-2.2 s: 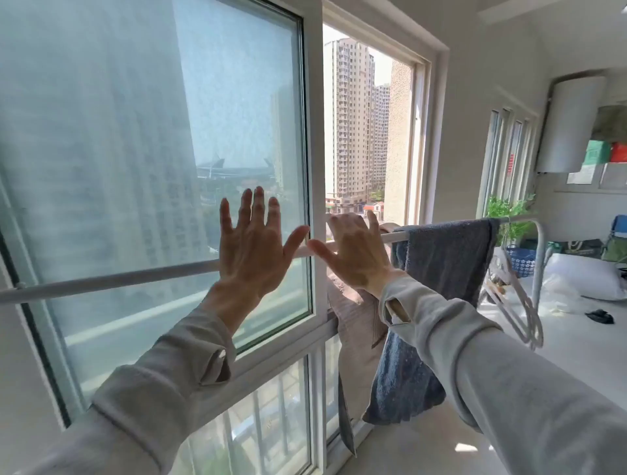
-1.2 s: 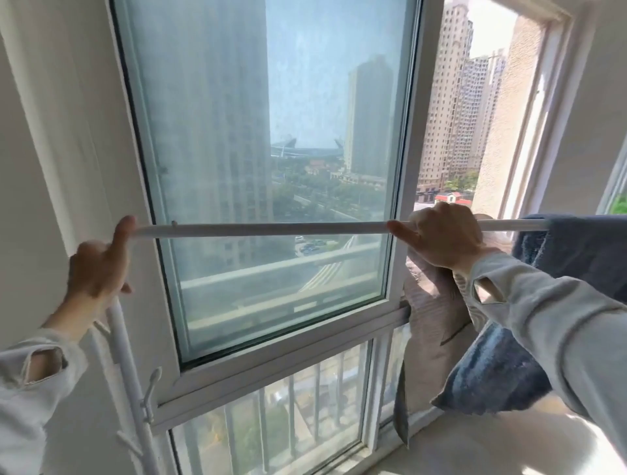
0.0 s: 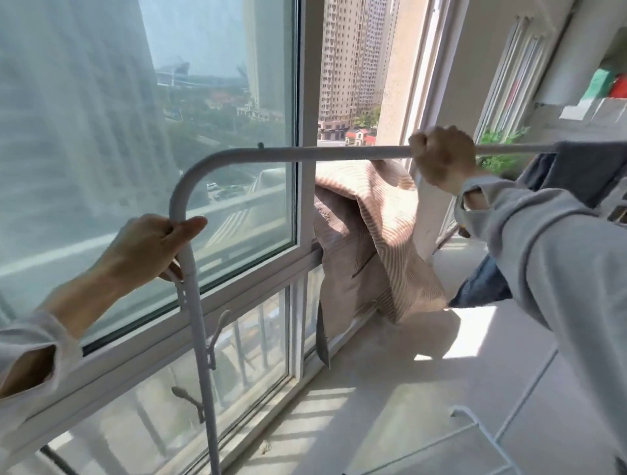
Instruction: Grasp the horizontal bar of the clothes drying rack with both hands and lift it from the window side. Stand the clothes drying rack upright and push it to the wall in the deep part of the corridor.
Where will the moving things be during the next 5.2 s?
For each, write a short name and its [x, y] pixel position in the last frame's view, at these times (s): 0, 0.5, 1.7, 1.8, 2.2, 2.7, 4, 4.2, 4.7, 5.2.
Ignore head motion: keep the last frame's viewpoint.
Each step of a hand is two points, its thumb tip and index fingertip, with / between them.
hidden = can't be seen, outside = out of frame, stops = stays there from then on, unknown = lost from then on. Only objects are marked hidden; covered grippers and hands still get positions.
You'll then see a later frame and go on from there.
white clothes drying rack with towel and hangers: [392, 153] [426, 154] [600, 176] [591, 181] [581, 195] outside outside outside outside outside
left hand: [203, 218]/[190, 255] [294, 224]/[280, 254] [548, 271]/[504, 270] [559, 290]/[504, 283] [548, 299]/[487, 306] outside outside outside outside outside
right hand: [418, 128]/[427, 157] [441, 133]/[444, 161] [611, 163]/[614, 170] [605, 167]/[599, 174] [582, 180]/[575, 171] outside [599, 376]/[592, 392] [577, 363]/[558, 374] [626, 366]/[618, 376] outside

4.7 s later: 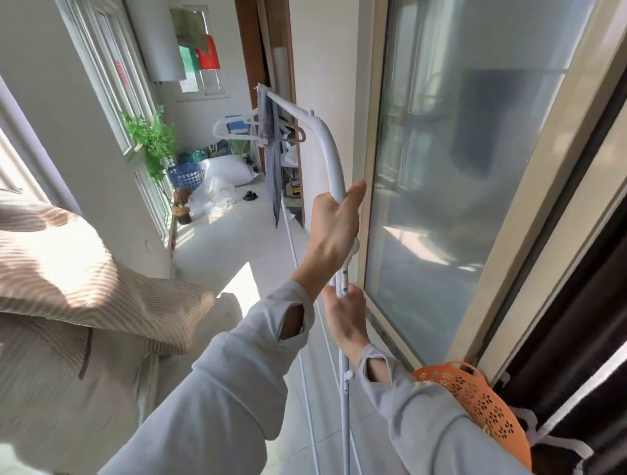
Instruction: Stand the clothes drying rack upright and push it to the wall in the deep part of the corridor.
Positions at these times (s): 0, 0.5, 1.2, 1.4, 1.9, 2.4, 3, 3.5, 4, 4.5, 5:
white clothes drying rack with towel and hangers: [313, 122] [320, 113] [313, 105] [316, 103] [327, 97] [322, 93] [312, 93] [312, 91] [308, 89] [305, 88] [309, 85]
left hand: [358, 182]/[347, 213] [352, 171]/[350, 190] [344, 155]/[337, 169] [346, 151]/[339, 163] [353, 140]/[351, 151] [347, 132]/[339, 140] [337, 128]/[329, 136] [334, 126]/[327, 128] [329, 122]/[323, 124] [323, 117]/[321, 121] [327, 112]/[329, 115]
right hand: [327, 289]/[329, 305] [330, 258]/[333, 268] [326, 231]/[328, 241] [328, 224]/[331, 232] [337, 206]/[336, 214] [334, 190]/[332, 200] [324, 182]/[323, 190] [322, 174]/[321, 178] [319, 167]/[318, 170] [314, 160]/[315, 161] [320, 153]/[322, 153]

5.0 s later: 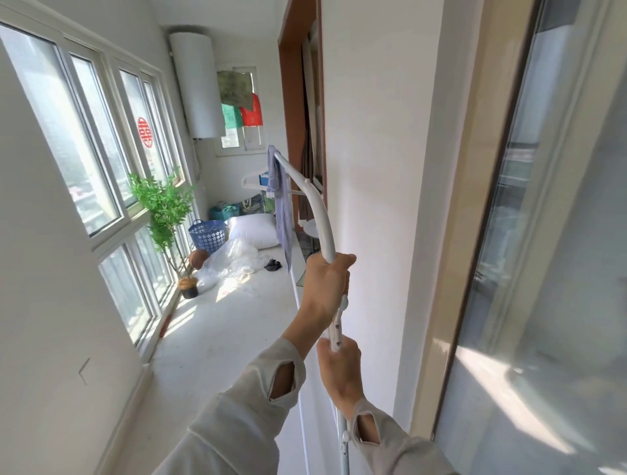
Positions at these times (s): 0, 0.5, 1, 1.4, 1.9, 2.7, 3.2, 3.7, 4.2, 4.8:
white clothes drying rack with towel and hangers: [308, 189] [323, 181] [323, 177] [314, 177] [310, 179] [275, 222] [298, 202] [311, 203] [344, 222] [318, 187]
left hand: [347, 259]/[350, 273] [358, 242]/[360, 251] [358, 234]/[355, 243] [343, 231]/[345, 236] [335, 228]/[337, 237] [308, 277]/[307, 295] [337, 266]/[331, 279] [357, 276]/[337, 292] [359, 249]/[347, 256] [346, 235]/[337, 241]
right hand: [327, 340]/[329, 355] [338, 318]/[337, 330] [338, 307]/[344, 316] [329, 300]/[328, 312] [320, 292]/[324, 305] [308, 369]/[312, 389] [327, 339]/[327, 364] [338, 346]/[336, 372] [340, 312]/[336, 327] [328, 296]/[327, 303]

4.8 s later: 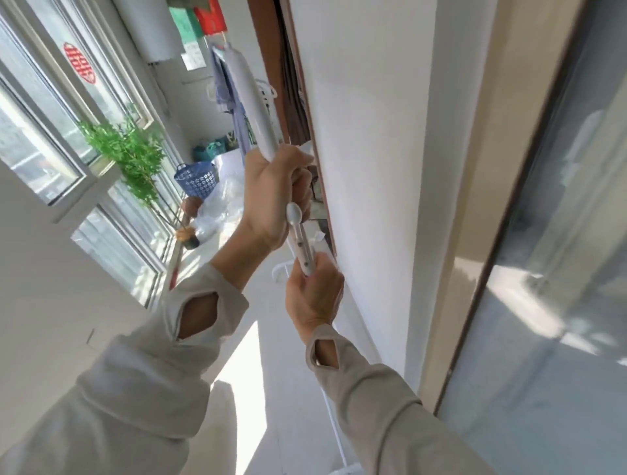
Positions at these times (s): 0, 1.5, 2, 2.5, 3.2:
white clothes drying rack with towel and hangers: [243, 83] [239, 80] [288, 210] [293, 201] [254, 66]
left hand: [307, 164]/[283, 181] [299, 149]/[278, 167] unknown
right hand: [301, 256]/[302, 267] [294, 245]/[296, 255] [296, 227]/[302, 236] [301, 225]/[305, 237] [304, 230]/[307, 247]

